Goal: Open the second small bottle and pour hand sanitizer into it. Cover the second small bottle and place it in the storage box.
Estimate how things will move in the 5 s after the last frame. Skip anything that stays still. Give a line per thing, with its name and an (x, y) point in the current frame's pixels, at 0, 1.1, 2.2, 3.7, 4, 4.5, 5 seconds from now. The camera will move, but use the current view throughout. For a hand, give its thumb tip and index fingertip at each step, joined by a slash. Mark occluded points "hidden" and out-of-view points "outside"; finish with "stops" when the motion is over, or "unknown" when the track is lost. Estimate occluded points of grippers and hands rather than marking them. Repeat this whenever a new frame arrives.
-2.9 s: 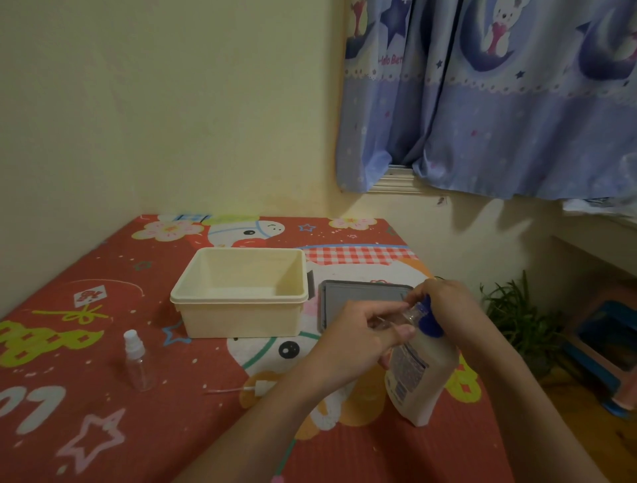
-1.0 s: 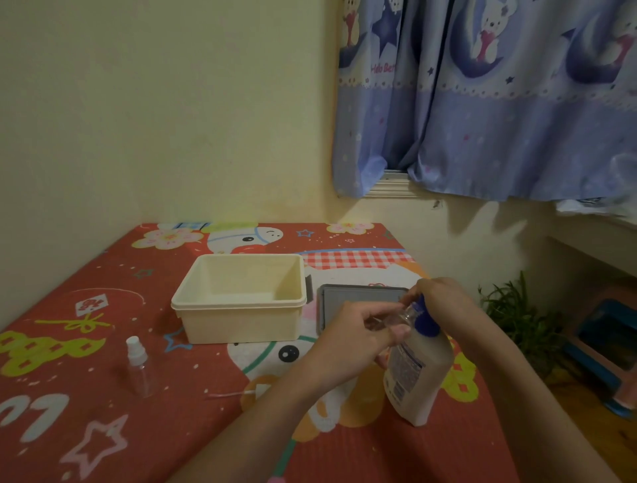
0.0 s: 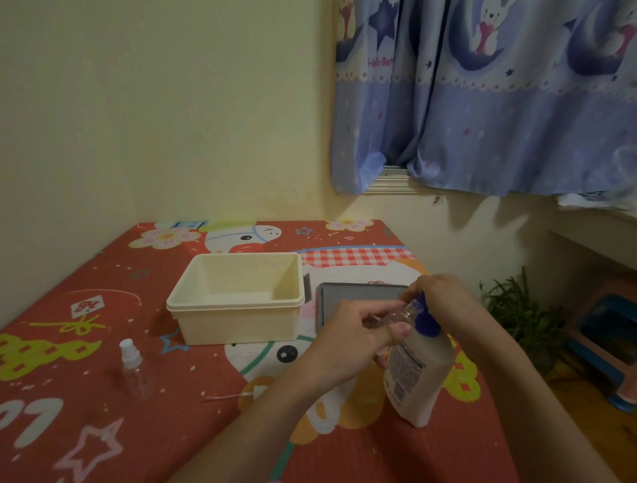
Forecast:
small clear plastic bottle: (391, 320) (392, 321) (392, 321) (281, 297) (232, 301) (196, 318) (188, 328)
white spray cap with tube: (258, 392) (258, 392) (258, 392) (258, 392) (258, 392) (252, 395) (257, 317)
left hand: (403, 325)/(406, 300) (404, 327)/(405, 301) (404, 325)/(408, 305) (293, 291)/(287, 273) (242, 291)/(235, 274) (209, 309)/(199, 289) (203, 309)/(196, 299)
right hand: (414, 291)/(402, 301) (411, 290)/(399, 300) (412, 291)/(401, 303) (381, 224)/(372, 234) (268, 330)/(265, 332) (252, 405)/(254, 400) (253, 313)/(255, 307)

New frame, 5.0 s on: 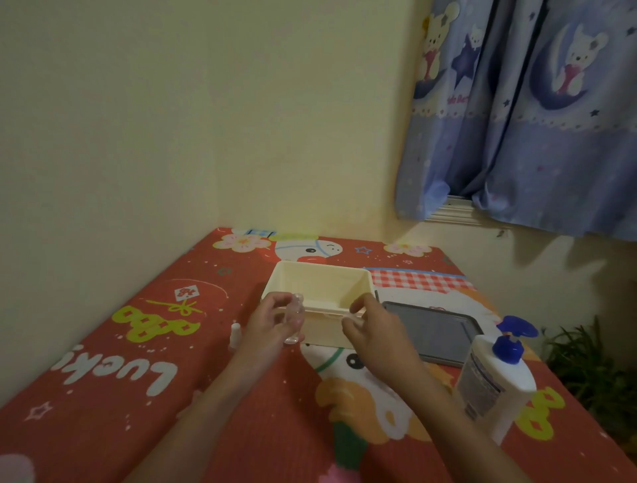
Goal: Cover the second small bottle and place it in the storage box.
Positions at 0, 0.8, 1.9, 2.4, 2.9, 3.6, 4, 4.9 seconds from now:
small clear plastic bottle: (294, 321) (321, 335) (334, 341) (338, 348) (341, 355) (347, 361) (347, 356) (339, 348)
white spray cap with tube: (353, 320) (369, 262) (348, 306) (355, 318) (357, 323) (360, 336) (361, 324) (349, 313)
left hand: (305, 306)/(302, 297) (332, 338)/(334, 314) (342, 334)/(339, 309) (350, 341)/(347, 319) (348, 352)/(347, 331) (358, 355)/(357, 326) (357, 350)/(355, 317) (348, 340)/(360, 325)
right hand: (347, 316)/(347, 312) (364, 259)/(361, 273) (346, 314)/(343, 306) (356, 318)/(348, 316) (365, 325)/(344, 320) (341, 315)/(376, 342) (348, 323)/(364, 328) (342, 319)/(339, 322)

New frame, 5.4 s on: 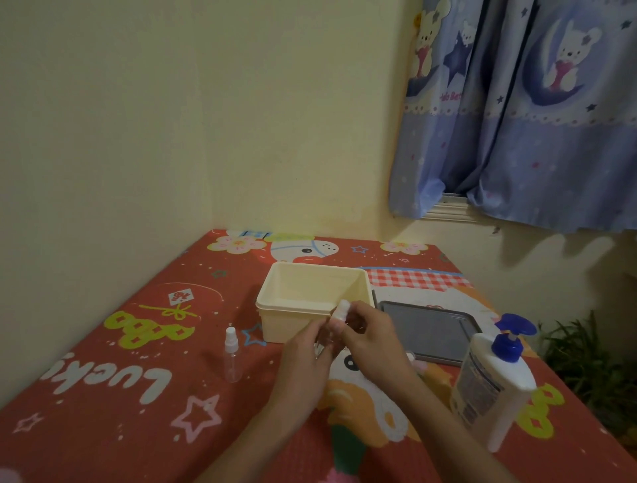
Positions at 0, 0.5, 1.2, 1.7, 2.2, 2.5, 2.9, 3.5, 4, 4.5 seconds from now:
small clear plastic bottle: (326, 342) (318, 302) hidden hidden (283, 300) stops
white spray cap with tube: (340, 312) (318, 278) hidden hidden (282, 295) stops
small clear spray bottle with white cap: (401, 380) (401, 380) (390, 304) (335, 298) hidden hidden hidden (346, 302) stops
small clear plastic bottle: (233, 365) (233, 365) (233, 365) (233, 365) (233, 365) (233, 365) (248, 339) (315, 350) (333, 359) (334, 371)
white spray cap with tube: (231, 340) (231, 340) (231, 340) (231, 340) (231, 340) (231, 340) (245, 314) (318, 316) (341, 318) (343, 323)
left hand: (340, 327)/(345, 318) (329, 297)/(324, 284) (295, 300)/(299, 289) (296, 299)/(292, 299) (220, 290)/(203, 291) (259, 355)/(226, 334) (265, 342)/(261, 330) (322, 358)/(320, 338) (341, 358)/(339, 346) (344, 365)/(350, 352)
right hand: (333, 317)/(333, 319) (401, 309)/(400, 307) (388, 307)/(393, 311) (342, 290)/(345, 288) (343, 306)/(345, 299) (356, 267)/(361, 273) (342, 283)/(336, 291) (311, 325)/(321, 329) (333, 321)/(334, 338) (338, 329)/(335, 311)

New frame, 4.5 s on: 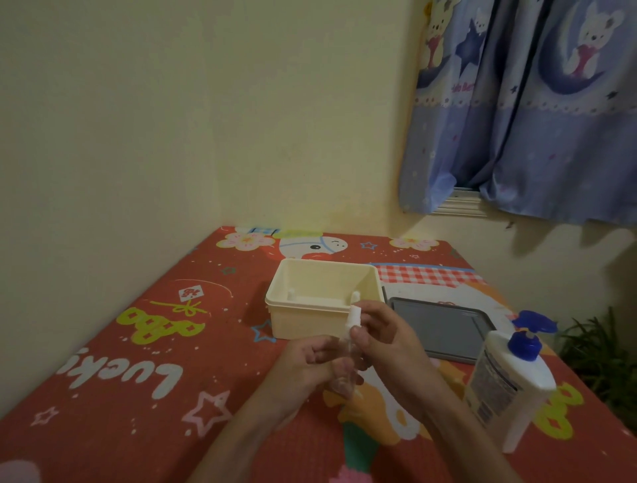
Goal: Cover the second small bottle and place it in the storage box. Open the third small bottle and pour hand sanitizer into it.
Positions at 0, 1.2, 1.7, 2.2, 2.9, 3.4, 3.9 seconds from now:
small clear plastic bottle: (345, 368) (303, 359) (316, 322) (384, 316) (480, 338) (490, 338) (488, 339)
white spray cap with tube: (354, 320) (403, 315) (368, 394) (372, 406) hidden hidden hidden
left hand: (355, 363)/(361, 350) (313, 357)/(319, 343) (323, 320)/(322, 306) (393, 314)/(385, 293) (499, 349)/(493, 329) (505, 342)/(503, 328) (503, 346)/(499, 327)
right hand: (349, 326)/(345, 308) (399, 318)/(392, 295) (363, 389)/(358, 383) (457, 286)/(444, 280) (502, 313)/(500, 321) (505, 321)/(500, 319) unknown

